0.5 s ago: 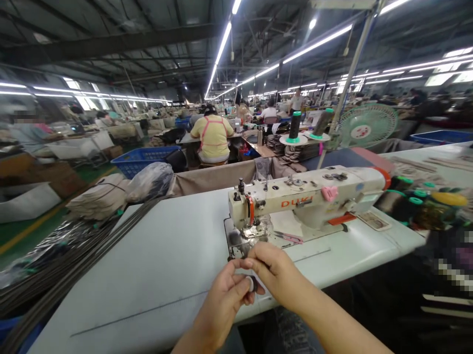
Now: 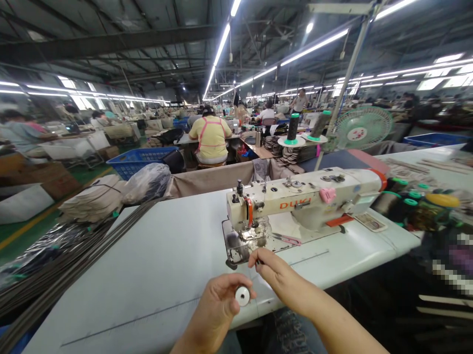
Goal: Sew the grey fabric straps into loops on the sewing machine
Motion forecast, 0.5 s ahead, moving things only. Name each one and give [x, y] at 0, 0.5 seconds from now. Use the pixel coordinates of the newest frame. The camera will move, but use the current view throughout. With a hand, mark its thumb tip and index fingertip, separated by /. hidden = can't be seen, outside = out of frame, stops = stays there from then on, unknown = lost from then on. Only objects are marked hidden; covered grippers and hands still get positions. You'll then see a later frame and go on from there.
left hand: [237, 302]/[249, 286] [241, 343]/[256, 340]
right hand: [258, 262]/[252, 266] [276, 229]/[277, 227]

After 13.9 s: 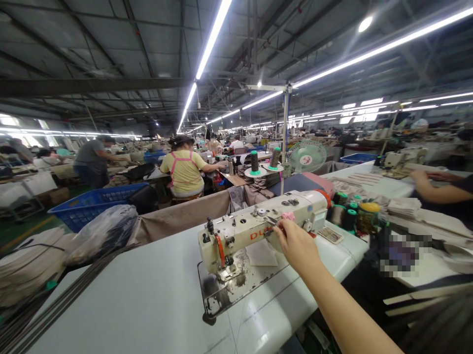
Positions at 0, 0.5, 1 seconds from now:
right hand: [276, 227]/[279, 229] [269, 218]/[273, 223] [247, 276]/[256, 286]

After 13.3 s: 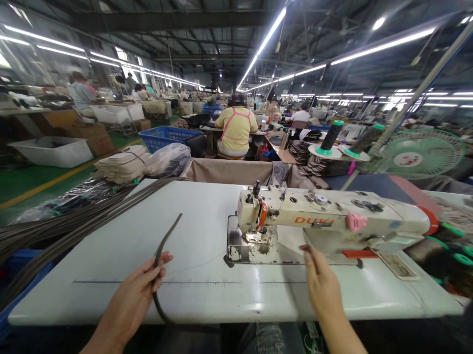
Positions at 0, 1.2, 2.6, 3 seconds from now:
metal thread snips: hidden hidden [190, 285] [180, 286]
grey fabric strap: [157, 264] [143, 262] [157, 282] [157, 285]
left hand: [163, 265]/[167, 256] [147, 274]/[153, 261] [157, 287]/[168, 279] [160, 292]/[171, 282]
right hand: [309, 252]/[304, 248] [235, 256]/[236, 254] [192, 293]/[193, 299] [184, 291]/[187, 290]

